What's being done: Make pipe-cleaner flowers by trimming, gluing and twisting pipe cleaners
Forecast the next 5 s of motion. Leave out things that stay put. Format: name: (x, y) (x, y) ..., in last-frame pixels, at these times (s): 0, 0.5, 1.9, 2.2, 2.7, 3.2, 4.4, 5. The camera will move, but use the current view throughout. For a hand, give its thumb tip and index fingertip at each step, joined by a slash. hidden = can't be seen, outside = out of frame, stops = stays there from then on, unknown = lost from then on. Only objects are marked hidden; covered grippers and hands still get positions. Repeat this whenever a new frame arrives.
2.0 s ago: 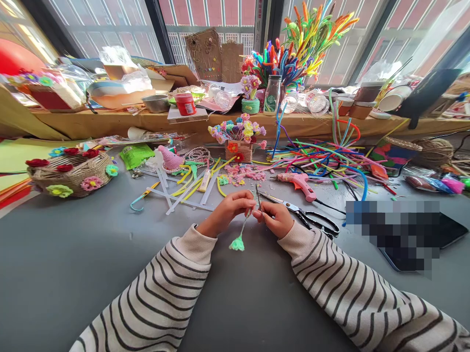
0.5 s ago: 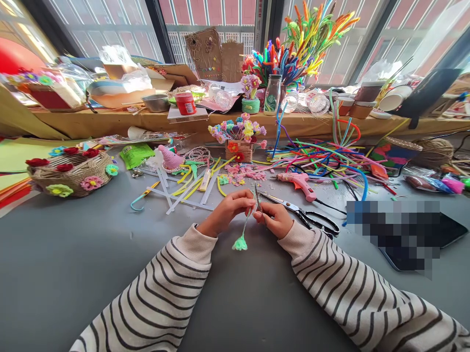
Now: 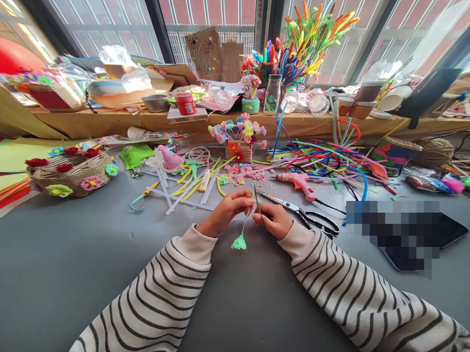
mint green pipe-cleaner flower: (239, 242) (253, 238) (236, 238) (237, 238) (234, 235) (229, 235) (225, 118) (229, 119)
small silver scissors: (256, 199) (262, 194) (258, 199) (256, 199) (256, 198) (260, 196) (252, 202) (246, 210)
left hand: (254, 201)/(249, 206) (254, 196)/(254, 203) (254, 197)/(253, 210) (252, 196)/(253, 208) (251, 195)/(252, 207) (252, 196)/(252, 208) (229, 145)/(225, 139) (234, 132)/(234, 133)
right hand: (253, 215)/(261, 224) (257, 208)/(261, 222) (252, 215)/(258, 222) (253, 213)/(263, 222) (255, 212)/(263, 221) (257, 208)/(264, 221) (249, 213)/(258, 224) (240, 220)/(257, 228)

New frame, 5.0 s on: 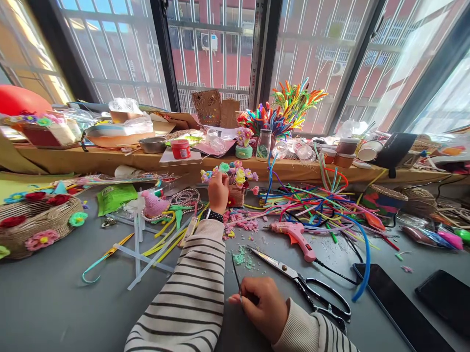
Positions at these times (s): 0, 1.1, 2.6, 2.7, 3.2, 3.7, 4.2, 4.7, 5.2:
mint green pipe-cleaner flower: (224, 168) (223, 178) stops
small silver scissors: (237, 279) (256, 273) (246, 271) (246, 271) (242, 273) (244, 272) (242, 278) (240, 282) (240, 282)
mint green pipe-cleaner flower: (212, 241) (212, 241) (212, 241) (212, 241) (240, 213) (221, 202) (205, 207) (222, 215) (216, 215)
left hand: (228, 178)/(229, 179) (222, 202)/(222, 200) (195, 242)/(195, 234) (195, 239)/(194, 233) (231, 236)/(229, 230) (226, 226)/(219, 223) (230, 228)/(210, 225) (239, 242)/(221, 235) (237, 238)/(219, 235)
right hand: (228, 298)/(250, 309) (244, 279)/(249, 284) (249, 283)/(252, 284) (249, 284)/(251, 284) (250, 285)/(249, 283) (248, 284)/(250, 283) (249, 285)/(249, 279) (242, 243)/(241, 243) (244, 240)/(242, 242)

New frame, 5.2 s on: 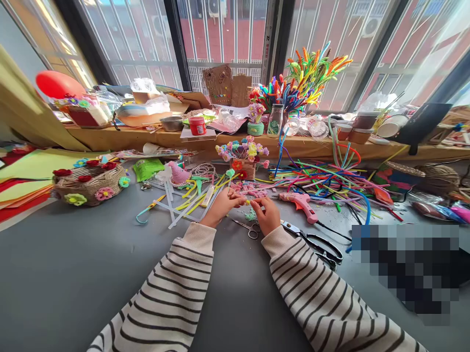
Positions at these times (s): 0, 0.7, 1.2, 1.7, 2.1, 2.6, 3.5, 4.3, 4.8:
mint green pipe-cleaner flower: (230, 174) (236, 173) (238, 175) (236, 173) (243, 175) (248, 175) stops
left hand: (247, 199)/(232, 196) (250, 203)/(235, 197) (250, 202)/(235, 198) (249, 199)/(233, 197) (251, 203)/(241, 199) (253, 206)/(246, 199) stops

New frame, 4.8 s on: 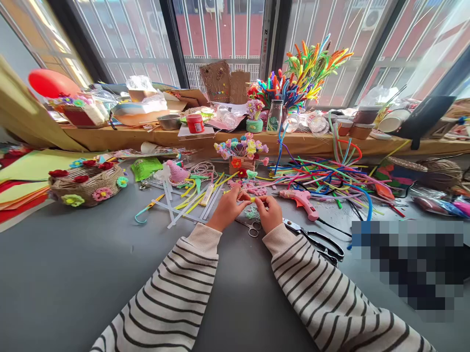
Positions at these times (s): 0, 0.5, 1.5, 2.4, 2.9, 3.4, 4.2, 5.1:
mint green pipe-cleaner flower: (251, 175) (254, 177) (244, 171) (257, 179) (266, 188) (260, 181) (249, 176) (260, 192)

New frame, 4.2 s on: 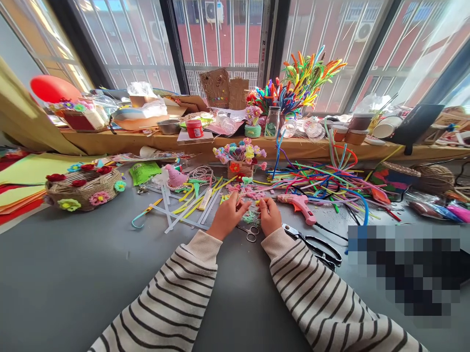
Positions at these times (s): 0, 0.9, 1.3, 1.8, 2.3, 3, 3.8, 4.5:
mint green pipe-cleaner flower: (247, 181) (258, 197) (252, 199) (252, 201) (253, 200) (241, 191) (245, 195) (248, 199)
left hand: (249, 204)/(244, 207) (250, 201)/(251, 207) (250, 204)/(251, 200) (250, 204)/(250, 201) (250, 206)/(250, 202) (240, 194)/(243, 200) (250, 208)/(248, 208) (248, 212)/(247, 213)
right hand: (261, 200)/(257, 206) (255, 202)/(256, 209) (248, 207)/(247, 211) (263, 199)/(260, 202) (260, 200)/(259, 202) (261, 200)/(259, 202) (253, 205)/(252, 207) (251, 211)/(252, 211)

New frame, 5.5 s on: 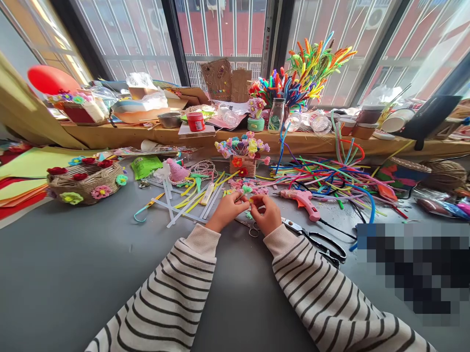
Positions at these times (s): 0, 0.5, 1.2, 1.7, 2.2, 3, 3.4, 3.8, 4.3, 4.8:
mint green pipe-cleaner flower: (247, 190) (247, 189) (249, 192) (247, 189) (243, 186) (234, 183) (237, 185) (243, 192) (236, 185) (238, 186)
left hand: (249, 205)/(247, 205) (248, 204)/(245, 205) (250, 205)/(246, 207) (252, 201)/(248, 202) (249, 197)/(246, 202) (243, 194)/(239, 200) (243, 194)/(238, 201) (247, 199)/(243, 206) (243, 194)/(242, 199) (244, 196)/(242, 199)

